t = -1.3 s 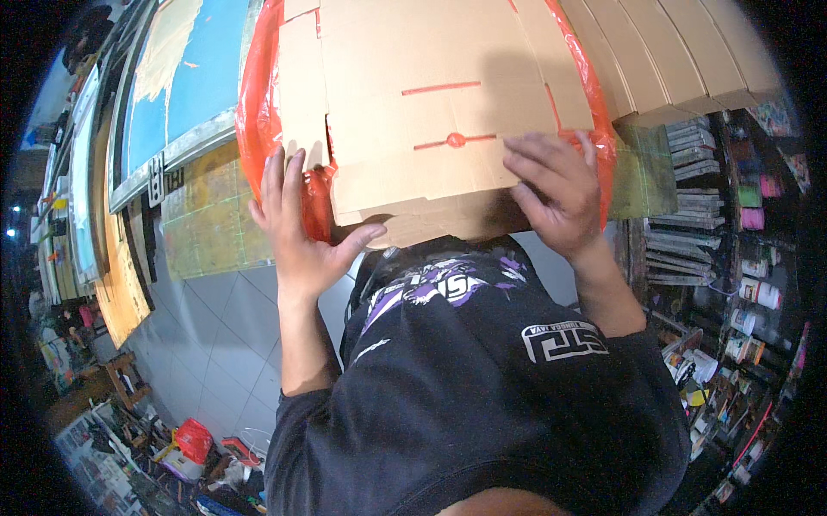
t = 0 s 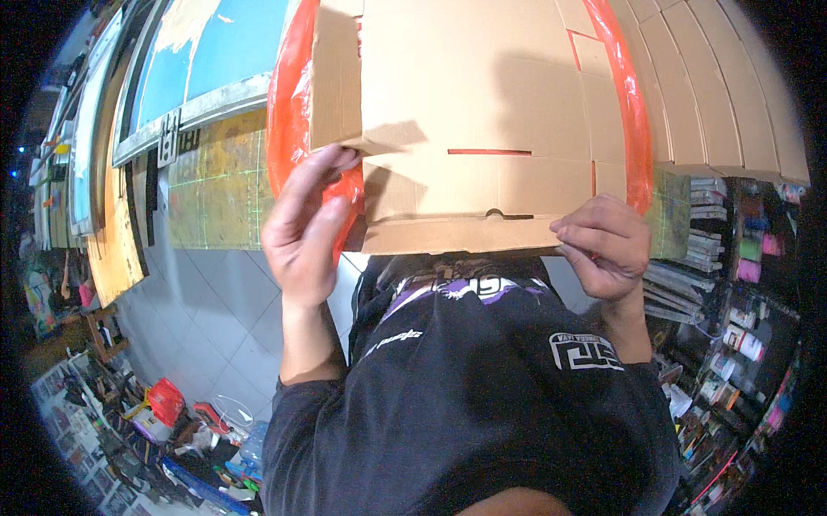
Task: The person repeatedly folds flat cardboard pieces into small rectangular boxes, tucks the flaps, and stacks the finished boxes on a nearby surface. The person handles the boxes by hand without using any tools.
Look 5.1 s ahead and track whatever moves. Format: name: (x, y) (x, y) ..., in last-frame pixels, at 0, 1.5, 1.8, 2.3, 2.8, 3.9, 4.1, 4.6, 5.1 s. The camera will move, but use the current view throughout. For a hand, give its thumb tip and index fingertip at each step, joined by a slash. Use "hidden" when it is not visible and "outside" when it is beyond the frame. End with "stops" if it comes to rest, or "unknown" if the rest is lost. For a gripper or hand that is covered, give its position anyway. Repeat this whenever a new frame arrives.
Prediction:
brown cardboard folding box: (465, 110) (504, 72) (505, 72) (512, 82) (515, 70) (493, 64) (502, 71) (519, 75) (516, 70)
left hand: (331, 196)/(320, 145) (425, 179)/(416, 111) (426, 167)/(422, 114) (405, 130)/(404, 100) (409, 148)/(429, 121) (446, 181)/(443, 142) (437, 181)/(436, 131) (441, 179)/(411, 96) (438, 186)/(381, 96)
right hand: (557, 244)/(563, 235) (582, 136)/(596, 111) (540, 185)/(556, 135) (571, 206)/(575, 189) (623, 149)/(631, 131) (546, 162)/(544, 121) (643, 132)/(650, 117) (632, 199)/(633, 159) (639, 152)/(642, 138)

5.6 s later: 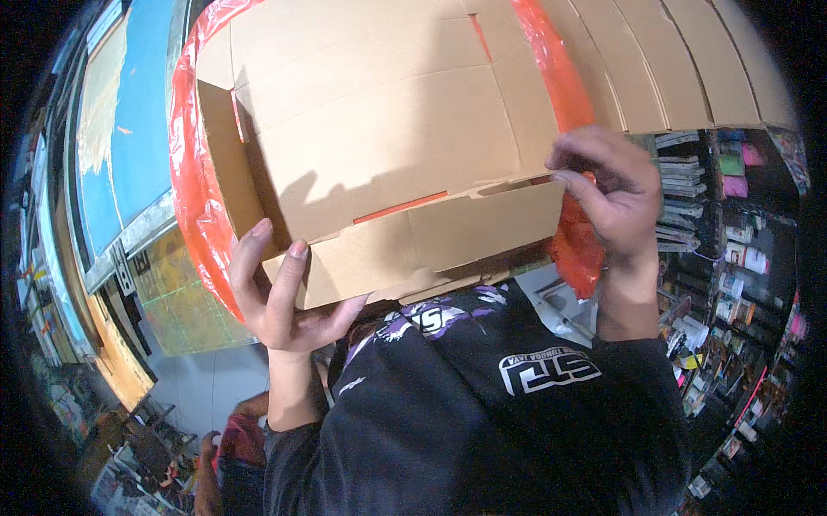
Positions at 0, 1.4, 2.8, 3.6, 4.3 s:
brown cardboard folding box: (381, 142) (360, 143) (343, 108) (350, 77) (342, 75)
left hand: (363, 280)/(299, 241) (354, 257)/(247, 218) (305, 225)/(190, 202) (292, 216)/(235, 182) (290, 213)/(234, 187)
right hand: (558, 179)/(550, 156) (492, 215)/(502, 151) (525, 173)/(506, 127) (528, 141)/(494, 64) (516, 131)/(479, 58)

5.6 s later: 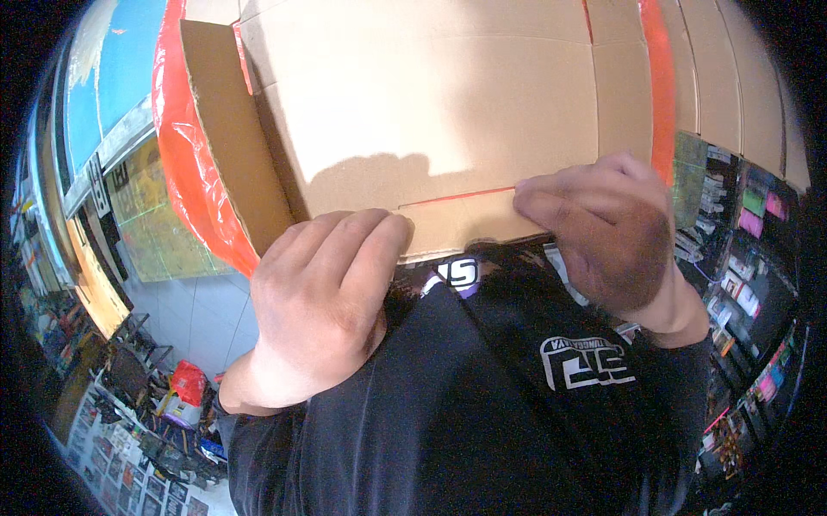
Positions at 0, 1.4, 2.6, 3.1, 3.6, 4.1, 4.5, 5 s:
brown cardboard folding box: (433, 116) (442, 100) (438, 94) (470, 115) (462, 122) (508, 190) (509, 219) (544, 269)
left hand: (385, 275)/(394, 221) (294, 110)/(312, 83) (260, 4)/(227, 8) (162, 87)/(178, 19) (274, 109)/(238, 50) (185, 229)/(144, 159) (199, 391)/(245, 111) (185, 306)/(201, 151)
right hand: (559, 219)/(530, 203) (582, 94)/(553, 74) outside (730, 70)/(696, 8) (623, 97)/(662, 36) (690, 203)/(732, 121) (724, 255)/(733, 148) (737, 324)/(724, 189)

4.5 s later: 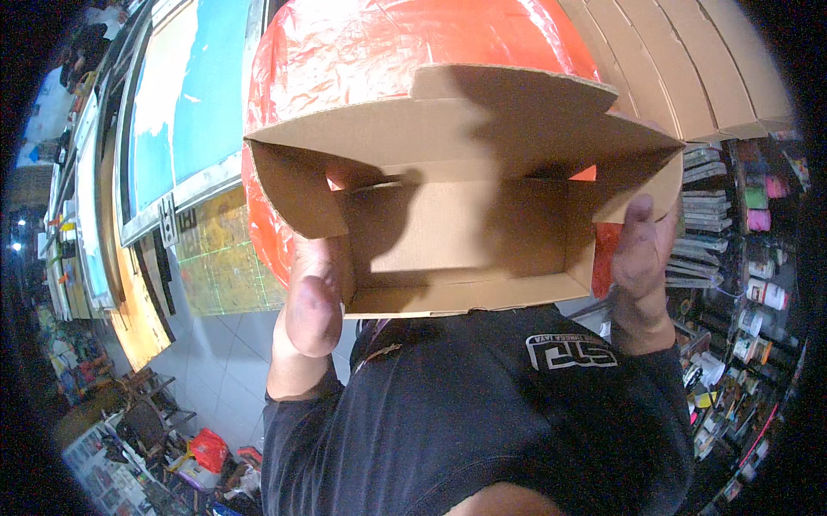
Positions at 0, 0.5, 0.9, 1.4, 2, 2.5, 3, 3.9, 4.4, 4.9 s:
brown cardboard folding box: (459, 200) (490, 231) (475, 238) (457, 218) (425, 157) (421, 157) (426, 153) (424, 155) hidden hidden
left hand: (282, 292)/(320, 170) (271, 272)/(283, 196) (291, 271)/(297, 181) (351, 242)/(344, 206) (422, 226)/(359, 175) (412, 217)/(356, 175) (415, 219)/(365, 182) (387, 228)/(354, 193) (280, 266)/(201, 189) (314, 230)/(244, 179)
right hand: (633, 197)/(632, 129) (668, 236)/(619, 156) (630, 317)/(626, 181) (563, 275)/(559, 203) (501, 203)/(517, 164) (495, 194)/(510, 163) (490, 205)/(491, 181) (517, 216)/(497, 144) unknown

